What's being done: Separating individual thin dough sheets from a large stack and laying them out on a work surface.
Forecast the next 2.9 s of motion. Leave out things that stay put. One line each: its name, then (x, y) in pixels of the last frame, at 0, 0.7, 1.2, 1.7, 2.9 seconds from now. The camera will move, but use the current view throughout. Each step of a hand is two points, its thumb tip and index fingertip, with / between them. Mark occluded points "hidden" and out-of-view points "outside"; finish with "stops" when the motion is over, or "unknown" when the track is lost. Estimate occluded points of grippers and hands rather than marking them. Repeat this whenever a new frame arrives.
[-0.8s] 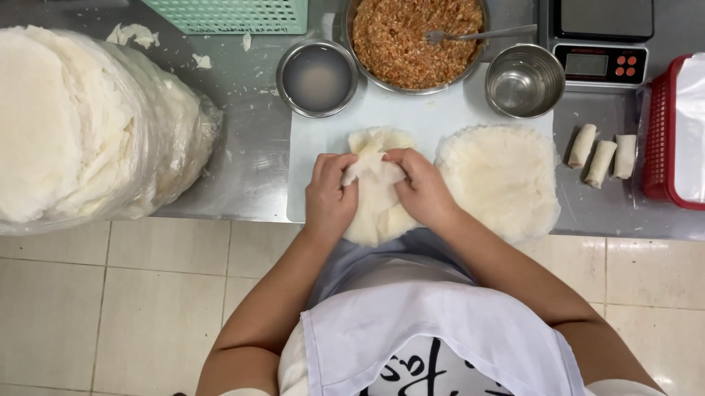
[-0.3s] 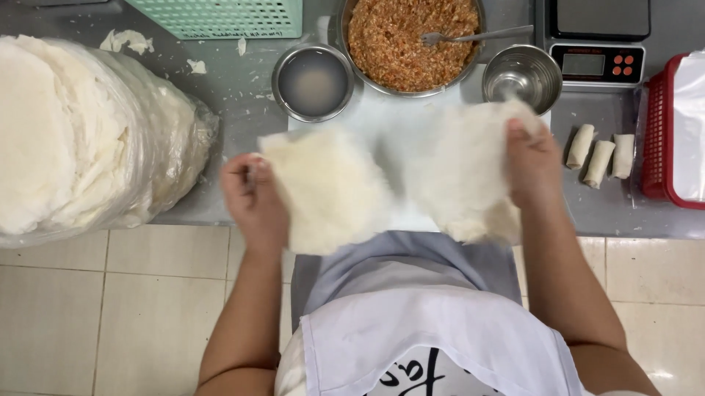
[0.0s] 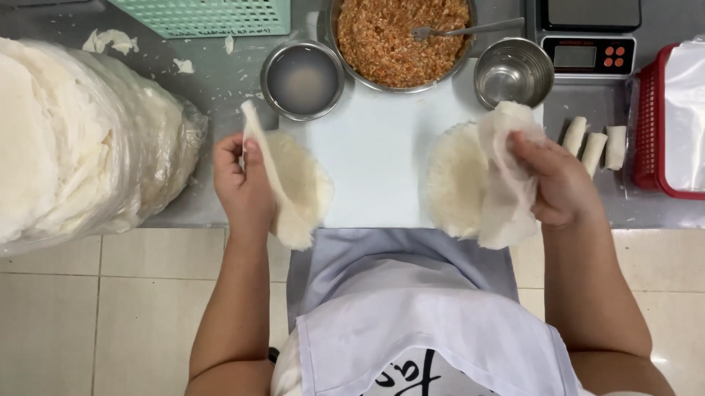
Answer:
thin translucent dough sheet: (509, 176) (477, 179) (489, 180) stops
layered pale dough sheets: (293, 189) (270, 173) stops
thin bundle of dough sheets: hidden (307, 120) (368, 174) (364, 162) (362, 165)
left hand: (246, 145)/(245, 139) (309, 162)/(308, 150) (330, 160)/(324, 157) (341, 213)/(339, 193) (349, 208)/(333, 181)
right hand: (522, 138)/(504, 148) (474, 151)/(483, 127) (414, 167)/(421, 143) (355, 217)/(353, 202) (368, 188)/(368, 183)

